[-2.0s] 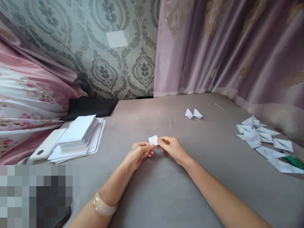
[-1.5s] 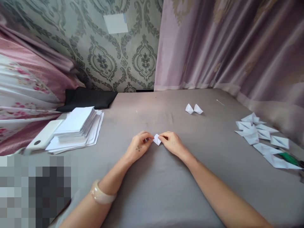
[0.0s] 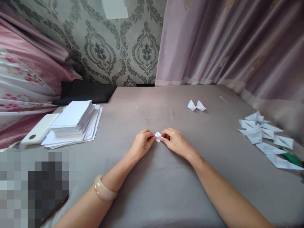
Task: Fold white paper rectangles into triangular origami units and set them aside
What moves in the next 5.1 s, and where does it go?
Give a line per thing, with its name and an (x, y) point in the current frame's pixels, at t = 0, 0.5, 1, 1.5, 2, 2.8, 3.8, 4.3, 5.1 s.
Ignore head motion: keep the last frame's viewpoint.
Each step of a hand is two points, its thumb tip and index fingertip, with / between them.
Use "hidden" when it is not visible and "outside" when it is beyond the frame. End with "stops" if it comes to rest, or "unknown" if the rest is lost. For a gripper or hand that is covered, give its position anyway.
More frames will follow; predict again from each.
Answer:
white folded origami paper boat: (158, 137) (158, 136) (158, 136) (158, 137) (158, 137) (159, 135) (158, 133) (157, 133) (154, 132)
left hand: (156, 137)/(156, 141) (156, 139)/(157, 142) (156, 137)/(157, 140) (155, 137)/(155, 139) (154, 136)/(154, 135) (160, 137)/(159, 134) (157, 133)/(156, 134) (155, 134)/(156, 134) (153, 136)/(155, 137)
right hand: (161, 138)/(161, 139) (161, 139)/(160, 142) (161, 136)/(160, 140) (161, 135)/(162, 139) (160, 134)/(163, 136) (161, 131)/(158, 130) (159, 133)/(158, 135) (160, 134)/(159, 135) (157, 134)/(156, 136)

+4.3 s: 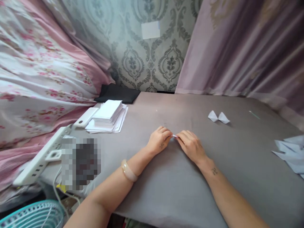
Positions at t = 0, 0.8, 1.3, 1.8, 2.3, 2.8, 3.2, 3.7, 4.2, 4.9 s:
left hand: (172, 136)/(173, 137) (170, 138)/(171, 140) (170, 138)/(170, 141) (169, 136)/(169, 138) (170, 136)/(168, 138) (169, 136)/(168, 136) (170, 137)/(170, 136) (175, 133)/(174, 132) (174, 135)/(172, 131) (173, 136)/(173, 133)

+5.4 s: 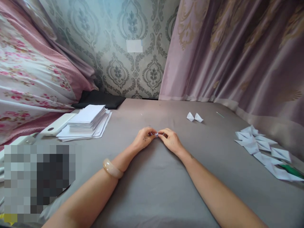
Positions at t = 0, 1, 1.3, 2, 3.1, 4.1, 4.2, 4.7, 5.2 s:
left hand: (155, 135)/(157, 134) (156, 131)/(156, 134) (151, 132)/(153, 131) (148, 134)/(154, 135) (149, 131)/(153, 128) (157, 132)/(158, 131) (156, 132)/(158, 131) (156, 132)/(158, 130) (158, 133)/(158, 133)

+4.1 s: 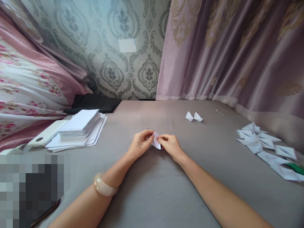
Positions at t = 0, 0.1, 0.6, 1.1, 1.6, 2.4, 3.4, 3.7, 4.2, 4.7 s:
left hand: (154, 136)/(156, 134) (154, 136)/(156, 134) (153, 136)/(156, 134) (156, 137)/(156, 137) (154, 137)/(156, 136) (154, 136)/(154, 135) (151, 140)/(155, 136) (155, 139)/(154, 138) (154, 137)/(152, 136) (156, 138)/(157, 142)
right hand: (156, 138)/(155, 140) (156, 138)/(155, 140) (154, 140)/(153, 142) (157, 137)/(155, 137) (157, 136)/(155, 138) (155, 138)/(155, 139) (159, 138)/(156, 140) (158, 136)/(156, 132) (158, 136)/(154, 138) (158, 138)/(156, 140)

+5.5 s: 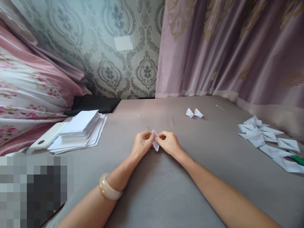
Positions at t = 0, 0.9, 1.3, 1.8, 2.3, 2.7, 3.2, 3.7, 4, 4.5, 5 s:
white folded origami paper boat: (155, 141) (150, 135) (150, 133) (151, 135) (151, 133) (151, 133) (150, 133) (166, 124) (182, 115) stops
left hand: (157, 134)/(157, 135) (149, 132)/(150, 129) (153, 135)/(153, 132) (150, 130)/(151, 133) (147, 128)/(150, 130) (148, 128)/(150, 128) (148, 128)/(150, 133) (150, 126)/(151, 130) (152, 128)/(151, 130) (153, 128)/(151, 130) (153, 130)/(152, 131)
right hand: (157, 138)/(157, 139) (153, 143)/(151, 143) (156, 139)/(154, 141) (155, 141)/(153, 139) (157, 142)/(154, 137) (157, 141)/(154, 141) (155, 142)/(153, 142) (169, 131)/(168, 133) (185, 120)/(183, 122) (186, 116)/(184, 117) (165, 140)/(163, 138)

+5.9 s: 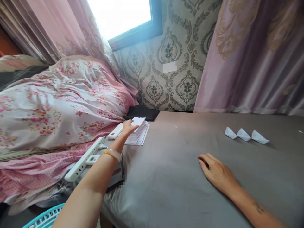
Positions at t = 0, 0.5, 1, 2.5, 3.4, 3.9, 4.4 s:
white rectangular paper sheet: (138, 121) (139, 121) (138, 122) (195, 153) (197, 151) stops
left hand: (139, 125)/(135, 122) (143, 126)/(137, 124) (140, 124)/(137, 125) (177, 152)/(181, 151) (187, 150)/(183, 160) stops
right hand: (201, 160)/(198, 160) (201, 160)/(198, 160) (201, 160)/(199, 160) (209, 168)/(197, 161) (206, 156)/(209, 166) stops

